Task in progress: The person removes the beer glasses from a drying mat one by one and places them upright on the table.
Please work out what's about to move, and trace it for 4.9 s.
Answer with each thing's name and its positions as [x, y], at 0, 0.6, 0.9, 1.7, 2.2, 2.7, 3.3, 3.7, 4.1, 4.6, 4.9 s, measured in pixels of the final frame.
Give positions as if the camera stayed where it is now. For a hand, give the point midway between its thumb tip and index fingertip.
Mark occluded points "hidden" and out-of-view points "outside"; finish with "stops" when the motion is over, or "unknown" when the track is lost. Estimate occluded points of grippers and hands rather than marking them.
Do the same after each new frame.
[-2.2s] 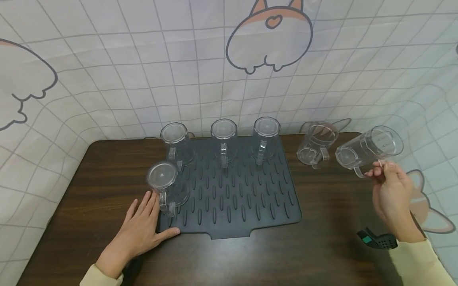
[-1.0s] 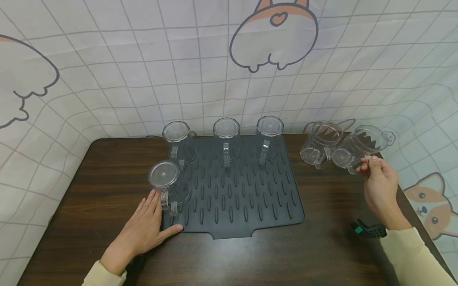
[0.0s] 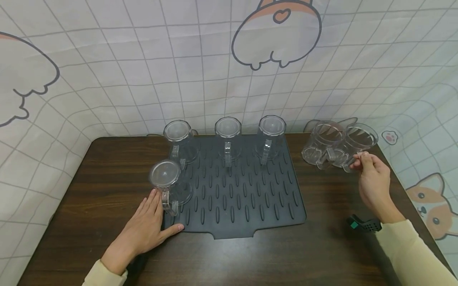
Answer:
right hand: [353, 153] [349, 152] [349, 152] [358, 151] [368, 153] [375, 154] [362, 156] [348, 159] [330, 165] [304, 174] [289, 178]

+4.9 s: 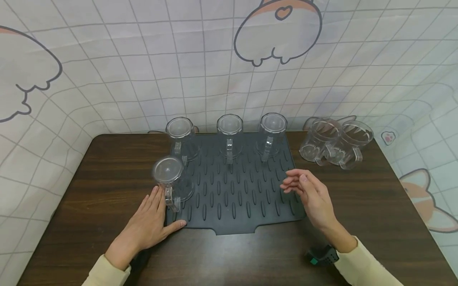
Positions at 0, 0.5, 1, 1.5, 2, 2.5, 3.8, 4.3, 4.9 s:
clear beer mug with handle: [173, 179] [173, 179] [173, 179] [173, 179] [173, 179] [173, 179] [174, 176] [176, 175] [190, 171]
right hand: [290, 175] [267, 179] [242, 181] [221, 185] [194, 189] [179, 192] [172, 195] [182, 193] [199, 190]

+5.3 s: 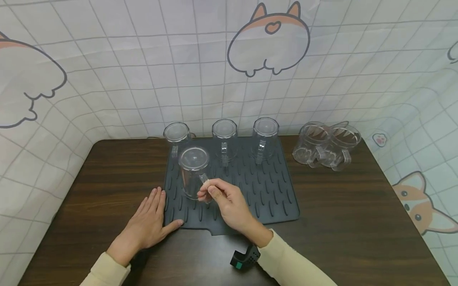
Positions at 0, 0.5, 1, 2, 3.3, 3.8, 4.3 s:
clear beer mug with handle: [195, 172] [206, 172] [222, 168] [233, 161] [244, 160] [247, 166] [250, 172]
right hand: [204, 188] [215, 189] [233, 186] [247, 182] [252, 183] [252, 190] [253, 196]

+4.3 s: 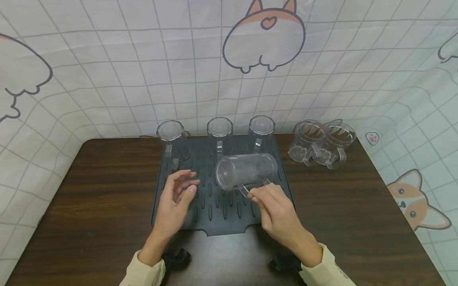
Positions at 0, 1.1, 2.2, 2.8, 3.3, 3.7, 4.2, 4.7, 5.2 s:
left hand: [194, 178] [218, 179] [223, 180] [223, 180] [220, 177] stops
right hand: [249, 195] [243, 202] [239, 206] [244, 203] [278, 182] [276, 181] [267, 183] [263, 182] [263, 181]

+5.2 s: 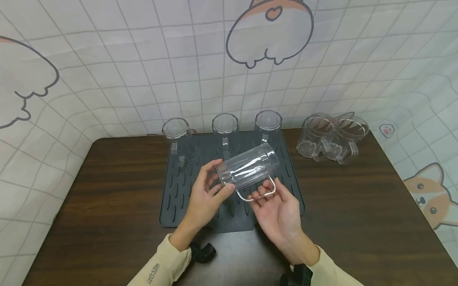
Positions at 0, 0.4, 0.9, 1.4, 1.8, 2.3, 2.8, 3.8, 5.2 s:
clear beer mug with handle: [247, 167] [247, 167] [250, 168] [263, 165] [285, 160] [304, 160] [325, 163] [385, 171] [380, 146]
left hand: [227, 171] [227, 173] [225, 172] [216, 178] [203, 183] [189, 195] [181, 202] [180, 203] unknown
right hand: [270, 179] [271, 181] [274, 181] [288, 179] [308, 176] [327, 177] [347, 182] [395, 192] [382, 156]

